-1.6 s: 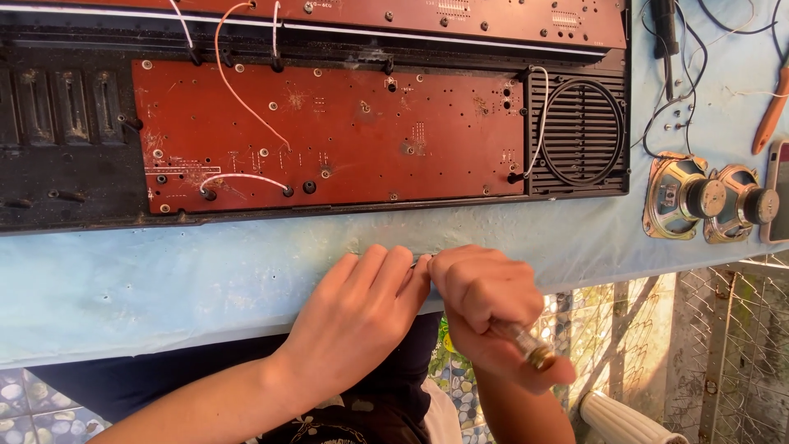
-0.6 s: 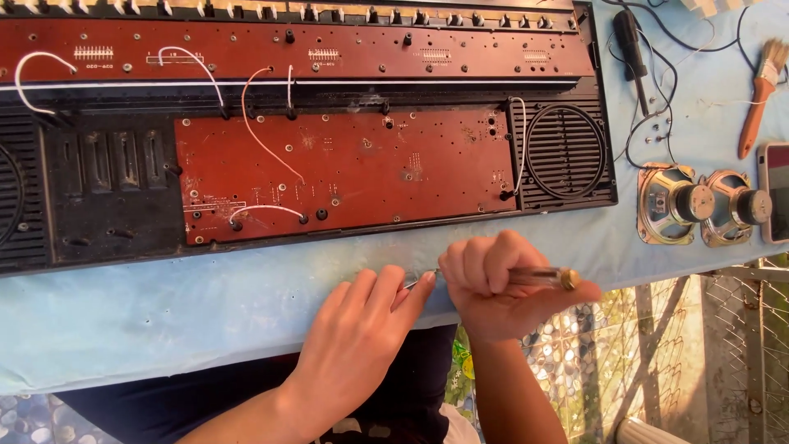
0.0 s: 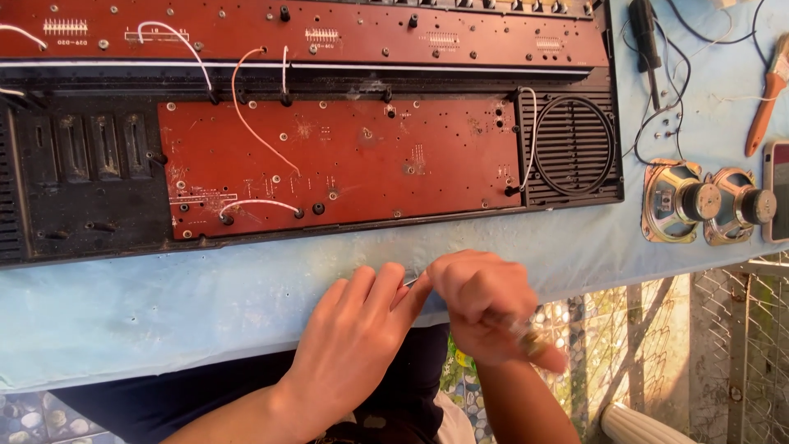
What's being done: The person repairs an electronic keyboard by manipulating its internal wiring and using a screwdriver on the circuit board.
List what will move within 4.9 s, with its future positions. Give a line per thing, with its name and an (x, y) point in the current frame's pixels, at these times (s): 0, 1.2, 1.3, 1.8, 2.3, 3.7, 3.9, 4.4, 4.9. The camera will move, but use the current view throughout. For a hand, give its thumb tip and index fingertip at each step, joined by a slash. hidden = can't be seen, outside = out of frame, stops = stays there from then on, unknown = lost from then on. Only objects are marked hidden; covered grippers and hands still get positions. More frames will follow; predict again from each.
clear screwdriver with brass cap: (503, 322) (533, 292) (530, 290) (527, 283) (524, 280) (476, 245) (437, 277) (502, 250) (523, 228)
left hand: (397, 298)/(424, 258) (391, 301)/(417, 272) (392, 300)/(418, 270) (395, 297)/(421, 265) (395, 293)/(419, 263) (396, 295)/(410, 271) (388, 300)/(401, 286) (402, 296)/(421, 267) (398, 300)/(421, 270)
right hand: (565, 369)/(476, 320) (604, 317)/(514, 297) (602, 316)/(511, 296) (596, 308)/(508, 291) (596, 303)/(503, 290) (533, 249)/(471, 265) (456, 273)/(446, 287) (548, 277)/(481, 265) (592, 224)/(509, 251)

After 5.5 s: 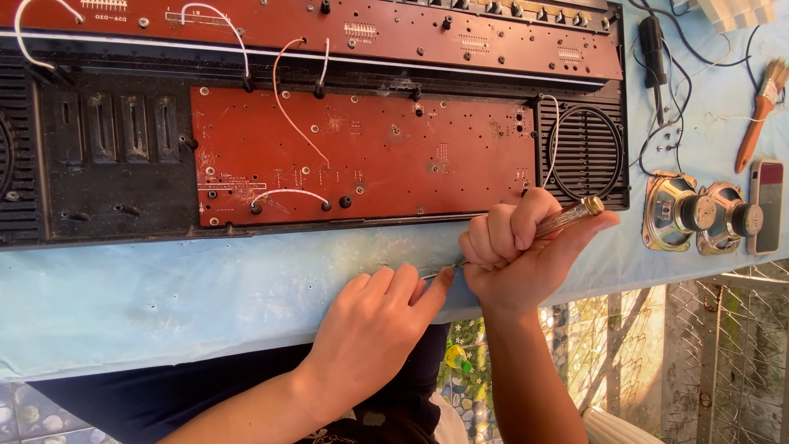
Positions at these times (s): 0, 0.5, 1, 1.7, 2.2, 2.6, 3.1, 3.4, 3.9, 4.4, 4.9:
clear screwdriver with brass cap: (545, 227) (507, 277) (528, 261) (504, 301) (515, 281) (522, 287) (525, 272) (539, 279) (536, 271) (541, 278) (523, 319)
short white wire: (430, 276) (428, 275) (427, 274) (436, 290) (435, 303) (431, 298) (440, 273) (430, 275) (429, 267) (430, 267) (427, 273)
left hand: (418, 293)/(441, 264) (410, 293)/(437, 256) (416, 289)/(443, 256) (413, 291)/(404, 309) (439, 335)/(415, 354) (415, 330)/(399, 346) (425, 315)/(434, 291) (429, 300)/(439, 264) (425, 296)/(437, 258) (423, 300)/(436, 260) (426, 302)/(436, 267)
right hand: (611, 225)/(528, 250) (569, 297)/(495, 289) (594, 279)/(512, 276) (559, 344)/(478, 309) (583, 319)/(493, 291) (590, 326)/(508, 291) (593, 296)/(504, 281) (604, 288)/(512, 289) (606, 282)/(512, 286) (612, 301)/(515, 290) (575, 339)/(485, 312)

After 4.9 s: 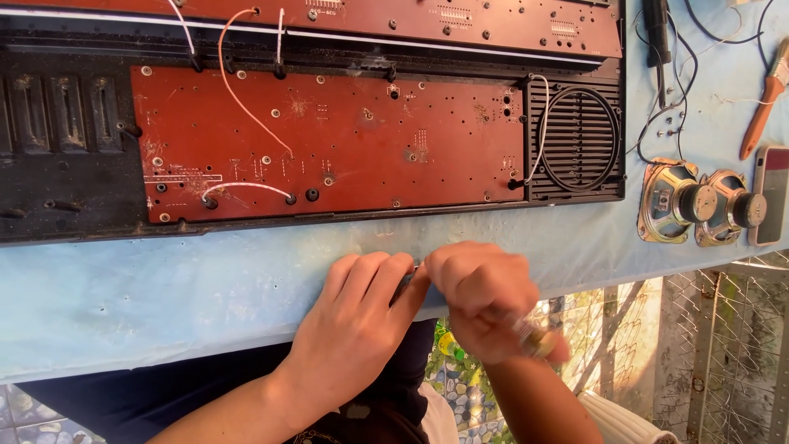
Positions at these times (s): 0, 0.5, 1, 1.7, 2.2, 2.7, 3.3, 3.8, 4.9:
clear screwdriver with brass cap: (510, 324) (539, 265) (530, 254) (476, 205) (464, 225) (413, 224) (495, 293) (490, 313) outside
short white wire: (413, 269) (414, 267) (416, 264) hidden hidden hidden (418, 282) (431, 311) outside
left hand: (411, 300)/(422, 263) (408, 297)/(420, 260) (411, 284)/(418, 257) (406, 297)/(420, 255) (405, 302)/(422, 261) (405, 301)/(421, 261) (406, 307)/(428, 277) (416, 339)/(431, 301) outside
right hand: (566, 351)/(471, 314) (615, 288)/(517, 278) (607, 270)/(509, 269) (499, 209)/(457, 231) (505, 209)/(454, 256) (420, 216)/(426, 259) (458, 289)/(461, 269) (460, 302)/(467, 299) outside

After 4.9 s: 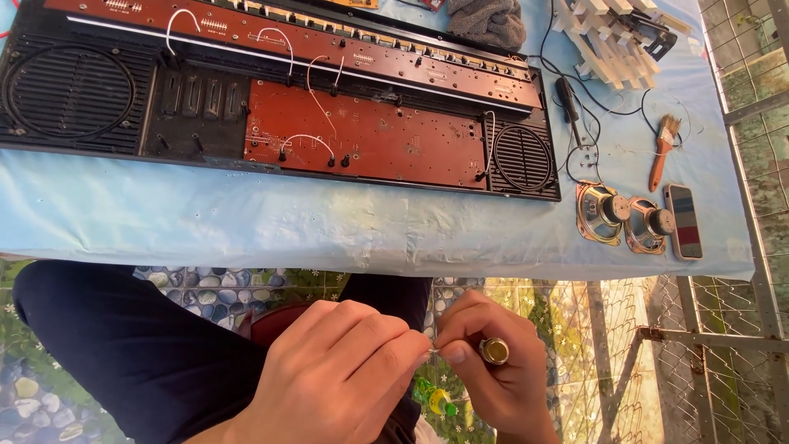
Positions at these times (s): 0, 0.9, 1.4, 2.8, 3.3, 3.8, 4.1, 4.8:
clear screwdriver with brass cap: (489, 348) (480, 389) (491, 414) (466, 366) (456, 416) (472, 431) outside outside
short white wire: (430, 352) (426, 373) (431, 393) (420, 356) (389, 370) (430, 390) (225, 436) outside
left hand: (418, 365)/(424, 344) (413, 381)/(411, 375) (415, 387)/(414, 394) (408, 359)/(406, 353) (412, 378)/(407, 392) (414, 402)/(410, 400) (406, 432)/(411, 427) (394, 436)/(400, 422)
right hand: (443, 344)/(445, 353) (425, 381)/(435, 372) (433, 395)/(434, 386) (429, 358)/(430, 350) (431, 368)/(442, 369) (435, 374)/(450, 382) (440, 383)/(453, 392) (433, 411)/(432, 393)

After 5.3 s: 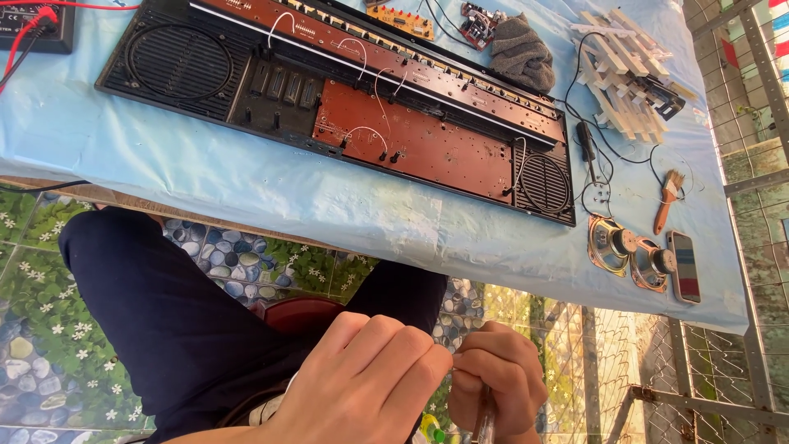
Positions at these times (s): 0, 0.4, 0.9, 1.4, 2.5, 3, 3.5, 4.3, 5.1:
clear screwdriver with brass cap: (486, 413) (481, 412) (480, 411) (485, 412) (506, 401) (497, 395) (584, 333) (466, 314) (487, 373)
short white wire: (292, 381) (292, 383) (452, 368) (450, 375) (453, 362) (447, 355) (333, 290) (402, 287) (395, 330)
left hand: (428, 372)/(441, 354) (430, 373)/(444, 356) (429, 370)/(442, 362) (426, 379)/(438, 356) (429, 368)/(435, 357) (433, 355)/(436, 347) (365, 289)/(361, 281) (400, 296)/(397, 291) (413, 333)/(410, 334)
right hand: (464, 363)/(462, 360) (450, 368)/(462, 362) (443, 374)/(462, 368) (452, 376)/(466, 371) (475, 366)/(478, 366) (460, 363)/(463, 355) (561, 281)/(549, 297) (406, 300)/(409, 280) (423, 343)/(452, 311)

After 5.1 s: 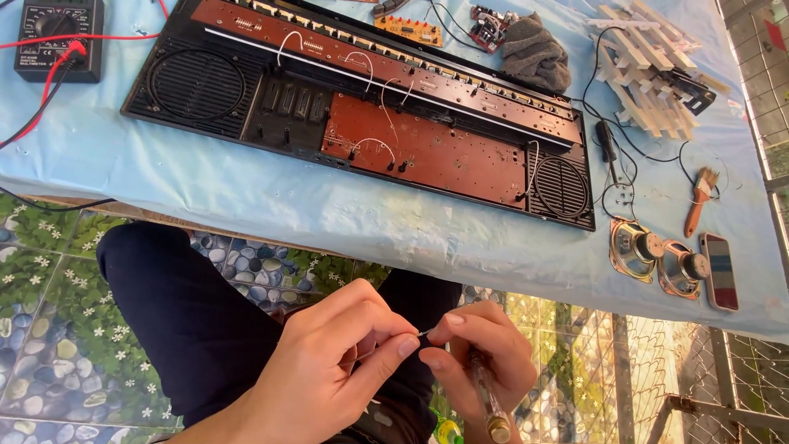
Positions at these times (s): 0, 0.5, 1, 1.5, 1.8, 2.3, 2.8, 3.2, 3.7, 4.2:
clear screwdriver with brass cap: (485, 386) (476, 373) (501, 348) (566, 345) (571, 347) (483, 383) (493, 372) (488, 378) (490, 379) (476, 374)
short white wire: (394, 343) (388, 341) (406, 332) (443, 322) (455, 325) (452, 353) (488, 335) (489, 337) (468, 350) (373, 329)
left hand: (410, 347)/(407, 348) (404, 345)/(403, 348) (400, 345)/(399, 341) (385, 338)/(376, 333) (384, 349)/(372, 345) (409, 373)/(405, 370) (409, 368)/(399, 365) (408, 361)/(406, 358) (399, 346)/(405, 334) (330, 284)/(337, 282)
right hand: (424, 354)/(450, 324) (423, 342)/(441, 300) (453, 321)/(452, 318) (533, 308)/(530, 307) (537, 310)/(534, 308) (429, 365)/(424, 353) (437, 349)/(434, 348) (431, 355)/(433, 353) (433, 351)/(436, 345) (453, 370)/(446, 319)

